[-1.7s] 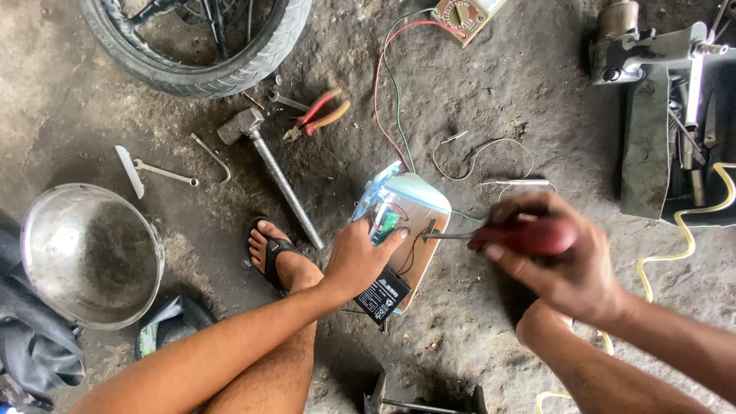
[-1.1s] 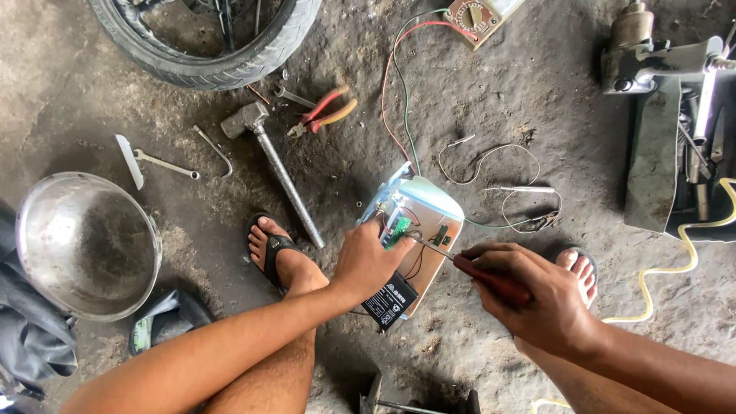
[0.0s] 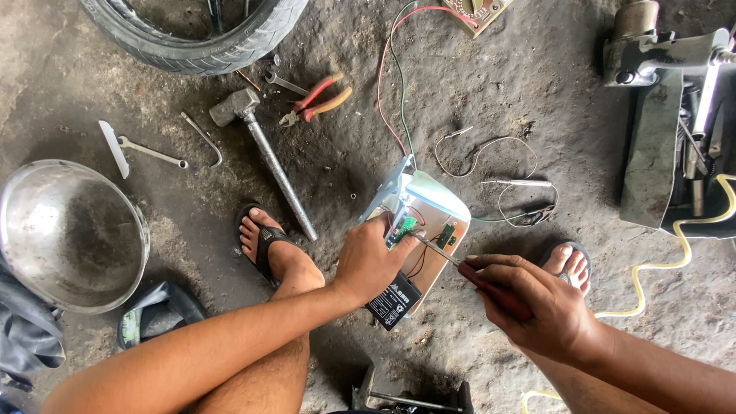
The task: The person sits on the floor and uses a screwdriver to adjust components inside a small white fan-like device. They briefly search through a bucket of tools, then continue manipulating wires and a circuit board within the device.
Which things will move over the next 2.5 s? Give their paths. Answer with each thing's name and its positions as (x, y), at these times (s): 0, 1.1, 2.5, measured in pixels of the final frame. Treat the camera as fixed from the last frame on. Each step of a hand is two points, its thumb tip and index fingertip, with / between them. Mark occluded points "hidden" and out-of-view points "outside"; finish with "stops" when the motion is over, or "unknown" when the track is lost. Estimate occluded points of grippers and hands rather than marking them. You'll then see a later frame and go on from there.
right hand: (485, 300)/(483, 269) (492, 287)/(481, 272) (495, 291)/(499, 265)

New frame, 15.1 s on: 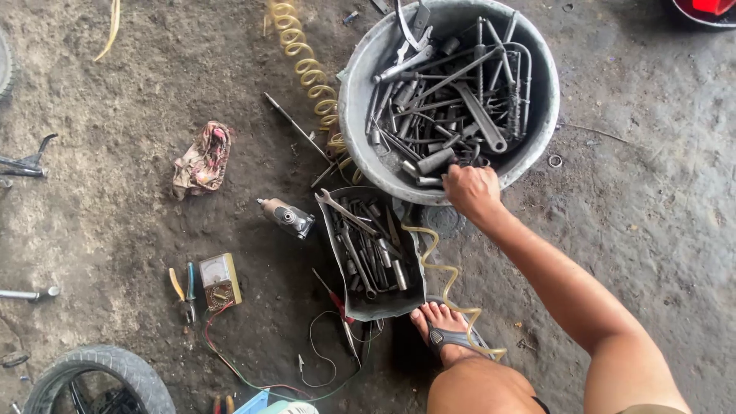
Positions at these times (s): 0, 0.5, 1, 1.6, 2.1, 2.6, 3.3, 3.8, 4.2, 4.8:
dark screwdriver with metal crossbar: (333, 164) (333, 164) (333, 164) (344, 180) (314, 181) (266, 255) outside outside outside outside
large gray tub of tools: (449, 98) (459, 116) (436, 122) stops
right hand: (446, 182)/(458, 183) (542, 126)/(558, 134) (525, 139)/(526, 121) (355, 182)/(359, 186) (343, 158)/(346, 156) (302, 210)/(299, 218) (330, 368)/(335, 372) outside outside outside

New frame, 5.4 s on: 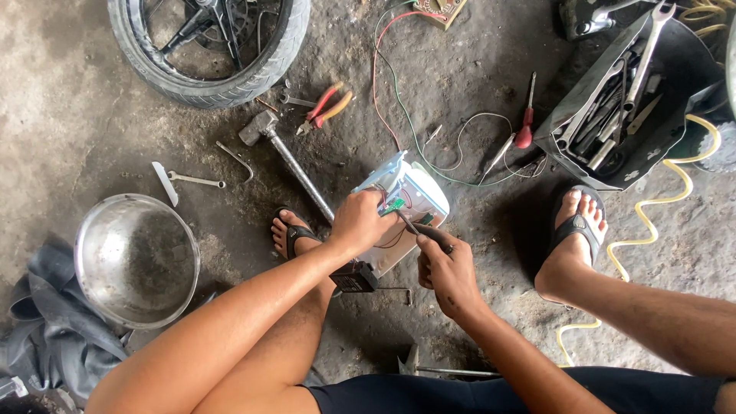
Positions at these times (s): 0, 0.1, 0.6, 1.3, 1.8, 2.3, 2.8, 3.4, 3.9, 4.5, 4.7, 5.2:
right hand: (422, 236)/(411, 229) (420, 234)/(410, 229) (421, 237)/(432, 245) (417, 233)/(410, 227) (416, 233)/(409, 224) (413, 236)/(410, 222) (417, 236)/(411, 217) (418, 286)/(418, 226) (417, 230)/(421, 239) (415, 238)/(422, 237) (419, 237)/(429, 235) (410, 225)/(421, 231)

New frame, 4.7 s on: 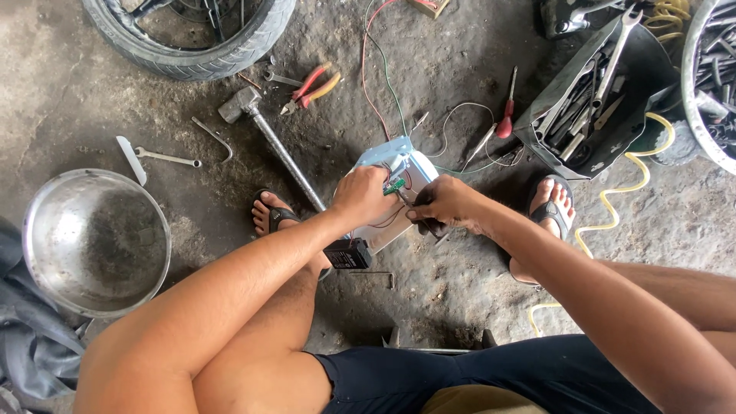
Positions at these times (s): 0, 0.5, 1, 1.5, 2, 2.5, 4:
dark screwdriver with metal crossbar: (424, 215) (426, 208) (420, 207) (410, 199) (412, 196) (419, 203) (417, 213)
right hand: (410, 216)/(418, 216) (405, 203)/(413, 209) (400, 197)/(406, 204) (405, 197)/(416, 205) (420, 197)/(419, 195) (400, 192)/(408, 193) (409, 210)/(404, 205)

